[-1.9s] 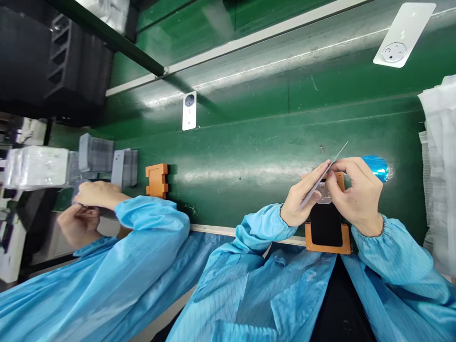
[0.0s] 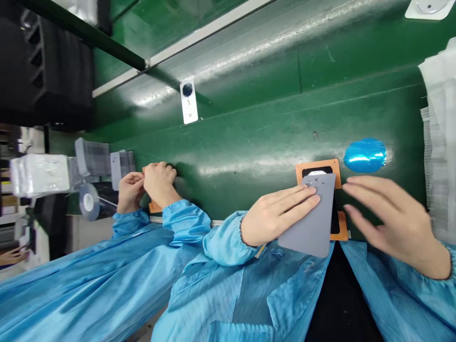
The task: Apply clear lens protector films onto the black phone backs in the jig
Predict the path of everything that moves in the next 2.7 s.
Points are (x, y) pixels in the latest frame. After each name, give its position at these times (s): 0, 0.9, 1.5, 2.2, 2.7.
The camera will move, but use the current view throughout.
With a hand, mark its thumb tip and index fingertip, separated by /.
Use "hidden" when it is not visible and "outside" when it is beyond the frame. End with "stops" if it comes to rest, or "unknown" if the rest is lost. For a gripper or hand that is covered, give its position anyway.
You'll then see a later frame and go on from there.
white and grey phone back panel: (310, 215) (322, 204) (321, 202) (321, 203) (326, 205)
left hand: (299, 217)/(321, 201) (304, 199)/(312, 187) (300, 204)/(311, 181) (318, 175)/(318, 157) (320, 154)/(316, 156)
right hand: (349, 202)/(342, 188) (333, 197)/(320, 182) (339, 212)/(322, 193) (341, 208)/(325, 200) (346, 210)/(326, 203)

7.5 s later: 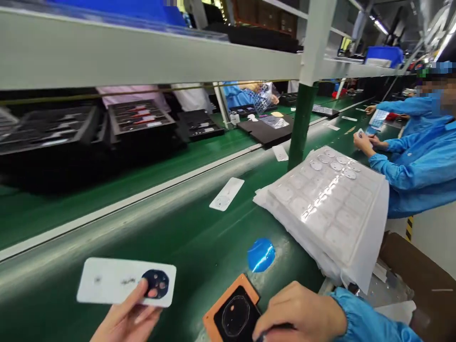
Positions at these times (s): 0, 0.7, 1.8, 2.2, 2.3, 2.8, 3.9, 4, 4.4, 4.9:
white and grey phone back panel: (126, 282) (123, 282) (203, 271) (212, 274) (213, 274) (217, 271) (208, 270) (192, 276) outside (253, 335)
round white camera lens cover: hidden (227, 311) (239, 310) (239, 310) (239, 310) (239, 310) (239, 310) (239, 310) hidden hidden
round blue protective film: (155, 283) (161, 283) (223, 260) hidden hidden hidden (236, 250) (258, 249) (262, 250) (262, 250)
left hand: (149, 278)/(132, 279) (146, 265)/(148, 274) (201, 282)/(224, 270) (206, 292)/(228, 264) (209, 293)/(225, 260) (216, 300)/(221, 258) (196, 287)/(209, 262) (180, 290)/(190, 267) outside/(230, 319) outside/(246, 317)
right hand: outside (245, 303)/(222, 318) (223, 266)/(223, 270) (226, 262)/(222, 269) (226, 262)/(222, 269) (228, 263)/(222, 269) (248, 249)/(249, 252) (262, 245)/(263, 246) (266, 275)/(260, 270) (261, 307)/(244, 317)

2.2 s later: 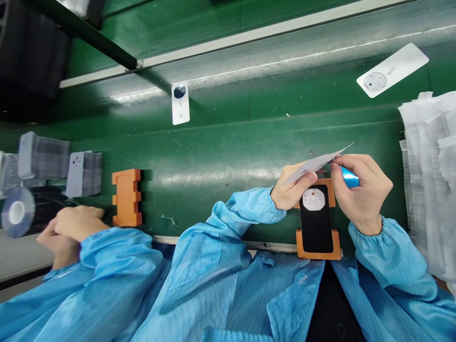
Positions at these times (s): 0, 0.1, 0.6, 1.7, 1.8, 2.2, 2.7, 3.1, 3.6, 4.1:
white and grey phone back panel: (318, 163) (321, 164) (327, 165) (307, 155) (292, 148) (310, 228) (317, 220) (315, 217) (315, 217) (306, 212)
round blue protective film: hidden hidden hidden (339, 158) (354, 172) (358, 177) stops
left hand: (314, 175)/(329, 165) (317, 179)/(332, 160) (320, 189)/(338, 157) (306, 163)/(312, 148) (294, 155)/(296, 140) (306, 233)/(327, 213) (306, 226)/(321, 211) (300, 220)/(312, 206) (306, 220)/(310, 192) (316, 183)/(307, 183)
right hand: (337, 164)/(330, 167) (337, 164)/(330, 167) (339, 166)/(331, 167) (355, 167)/(354, 172) (363, 173)/(364, 176) (363, 206)/(363, 199) (334, 216)/(320, 210) (331, 218)/(317, 202) (332, 229)/(317, 210) (319, 232)/(316, 208)

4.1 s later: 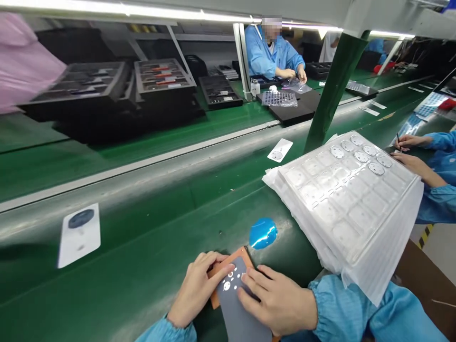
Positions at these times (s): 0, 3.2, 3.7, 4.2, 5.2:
white and grey phone back panel: (241, 304) (223, 164) stops
white and grey phone back panel: (79, 235) hidden hidden (141, 199) (235, 224)
round white camera lens cover: (376, 168) hidden (256, 304) (232, 281) (229, 285)
round blue protective film: (81, 219) hidden hidden (143, 187) (236, 249)

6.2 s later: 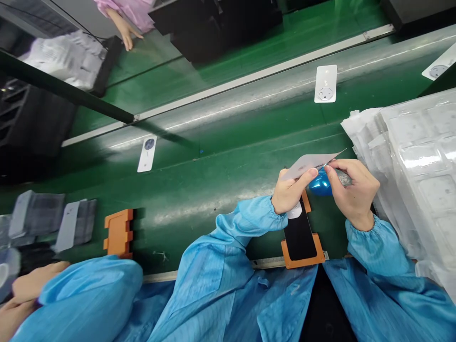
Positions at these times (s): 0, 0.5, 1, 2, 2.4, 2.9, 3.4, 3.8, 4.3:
white and grey phone back panel: (313, 164) (321, 167) (322, 170) (293, 232) (293, 230) (295, 228) (296, 235) (334, 205) (339, 205)
round blue protective film: (325, 184) (328, 178) (331, 172) (340, 174) stops
left hand: (316, 170)/(323, 170) (320, 178)/(326, 162) (318, 177)/(324, 169) (288, 250)/(300, 232) (282, 229)/(292, 212) (287, 240)/(293, 220) (288, 241)/(276, 204) (301, 216)/(302, 214) (305, 217)/(305, 216)
right hand: (330, 167)/(326, 168) (334, 166)/(328, 168) (340, 167)/(336, 172) (310, 229)/(298, 226) (307, 222)/(295, 215) (310, 229)/(295, 213) (311, 244)/(294, 235) (342, 198)/(331, 199) (331, 202)/(321, 204)

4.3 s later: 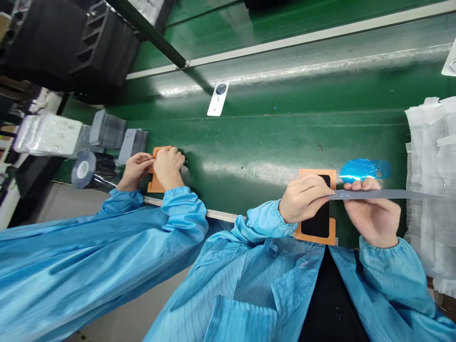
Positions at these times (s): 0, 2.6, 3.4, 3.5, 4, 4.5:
white and grey phone back panel: (378, 195) (384, 77) stops
white and grey phone back panel: (218, 98) (234, 55) (282, 147) (302, 161) (332, 180) (325, 162)
round white camera lens cover: hidden (363, 249) (315, 187) (315, 187) (317, 187) (319, 188)
round blue protective film: (221, 88) (253, 54) (291, 151) (315, 179) (330, 201) (345, 173)
left hand: (335, 196)/(335, 195) (223, 9)/(225, 18) (253, 123)/(268, 132) (279, 134)/(285, 147) (347, 187)/(339, 177) (335, 165)/(330, 165)
right hand: (362, 192)/(351, 191) (382, 247)/(372, 240) (322, 198)/(314, 193) (337, 188)/(328, 179) (319, 195)/(323, 192) (346, 178)/(348, 176)

